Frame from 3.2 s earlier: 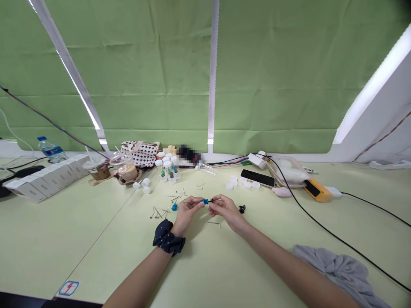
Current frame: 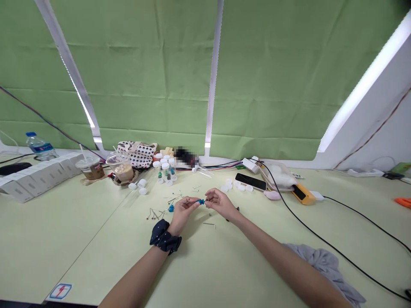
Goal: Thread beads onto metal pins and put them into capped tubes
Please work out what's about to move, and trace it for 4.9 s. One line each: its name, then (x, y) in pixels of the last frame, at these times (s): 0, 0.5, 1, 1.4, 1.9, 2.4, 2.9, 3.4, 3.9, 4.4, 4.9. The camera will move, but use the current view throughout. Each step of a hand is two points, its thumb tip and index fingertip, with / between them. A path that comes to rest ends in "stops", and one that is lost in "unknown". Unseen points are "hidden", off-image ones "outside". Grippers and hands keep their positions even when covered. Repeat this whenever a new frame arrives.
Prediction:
right hand: (206, 202)/(206, 196) (210, 202)/(206, 196) (204, 200)/(205, 204) (203, 203)/(201, 195) (204, 203)/(203, 199) (204, 201)/(205, 200) (205, 200)/(205, 194) (206, 198)/(204, 196) (205, 197)/(205, 202) (204, 200)/(204, 204) (205, 199)/(205, 196)

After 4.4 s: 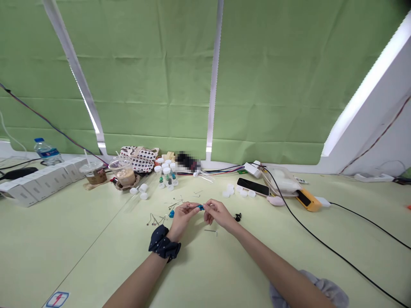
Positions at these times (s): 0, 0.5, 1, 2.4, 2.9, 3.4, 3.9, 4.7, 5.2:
blue bead on metal pin: (201, 207) (203, 208) (203, 209) (215, 208) (220, 201) (219, 192) (206, 209) (198, 212) (196, 213)
left hand: (199, 209)/(199, 207) (200, 209)/(200, 207) (200, 210)/(201, 207) (207, 209)/(214, 199) (210, 181)/(210, 179) (212, 205)/(212, 199) (208, 211)/(207, 205) (203, 211)/(204, 203) (201, 212)/(202, 202)
right hand: (205, 205)/(205, 210) (206, 205)/(206, 201) (206, 202)/(206, 213) (216, 196)/(213, 200) (227, 187)/(221, 191) (239, 181)/(230, 184) (220, 193)/(215, 201) (228, 198)/(226, 192) (229, 215)/(226, 210)

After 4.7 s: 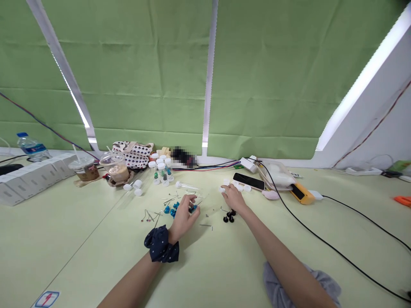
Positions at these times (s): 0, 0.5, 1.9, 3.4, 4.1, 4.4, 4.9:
blue bead on metal pin: (193, 208) (191, 209) (197, 212) (197, 212) (196, 214) (195, 214) (186, 202)
clear plastic tube: (196, 204) (194, 203) (200, 207) (202, 207) (202, 209) (202, 208) (190, 195)
white tube cap: hidden hidden (223, 189) (211, 199) (210, 202) (209, 202) (196, 186)
left hand: (198, 207)/(199, 199) (196, 207)/(197, 198) (202, 211)/(202, 202) (203, 211)/(206, 202) (203, 213)/(205, 202) (203, 213)/(204, 202) (192, 199)/(192, 188)
right hand: (224, 193)/(221, 187) (224, 210)/(221, 205) (220, 188)/(216, 186) (210, 205)/(205, 197) (209, 209)/(203, 199) (208, 209)/(202, 200) (212, 194)/(208, 181)

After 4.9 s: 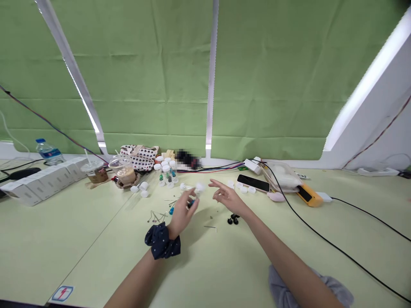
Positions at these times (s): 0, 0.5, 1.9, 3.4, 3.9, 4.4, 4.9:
clear plastic tube: (194, 196) (154, 181) (161, 180) stops
white tube cap: (200, 187) (155, 172) stops
blue bead: hidden hidden hidden (181, 207) (181, 202) (198, 213) (199, 213)
left hand: (196, 200)/(195, 190) (160, 181)/(155, 178) (173, 204)/(172, 204) (184, 210)/(184, 205) (183, 205)/(182, 203) (200, 216)/(200, 214) (200, 217)/(201, 214)
right hand: (215, 196)/(211, 182) (220, 196)/(218, 197) (217, 208)/(215, 209) (209, 198)/(205, 203) (212, 195)/(207, 200) (210, 197)/(205, 203) (209, 198)/(205, 205)

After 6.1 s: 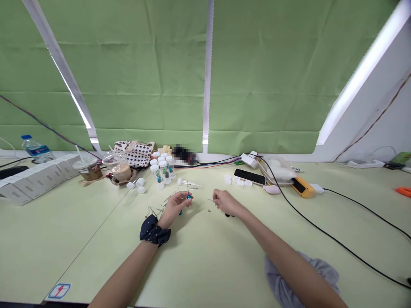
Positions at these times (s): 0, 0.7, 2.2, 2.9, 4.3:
right hand: (217, 204)/(213, 203) (223, 202)/(216, 203) (223, 204)/(215, 206) (224, 205)/(213, 207) (208, 200)/(200, 200)

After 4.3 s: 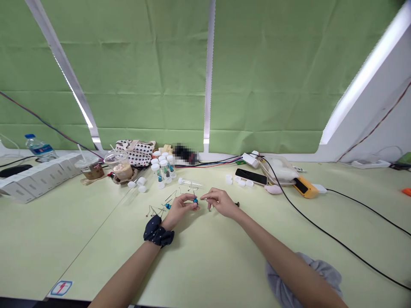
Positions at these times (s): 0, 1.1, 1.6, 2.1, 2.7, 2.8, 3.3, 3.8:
left hand: (197, 204)/(197, 198) (200, 207)/(197, 203) (200, 207)/(197, 203) (200, 207)/(197, 203) (200, 207)/(195, 203) (200, 207)/(196, 203) (202, 208)/(197, 205) (203, 210)/(199, 206)

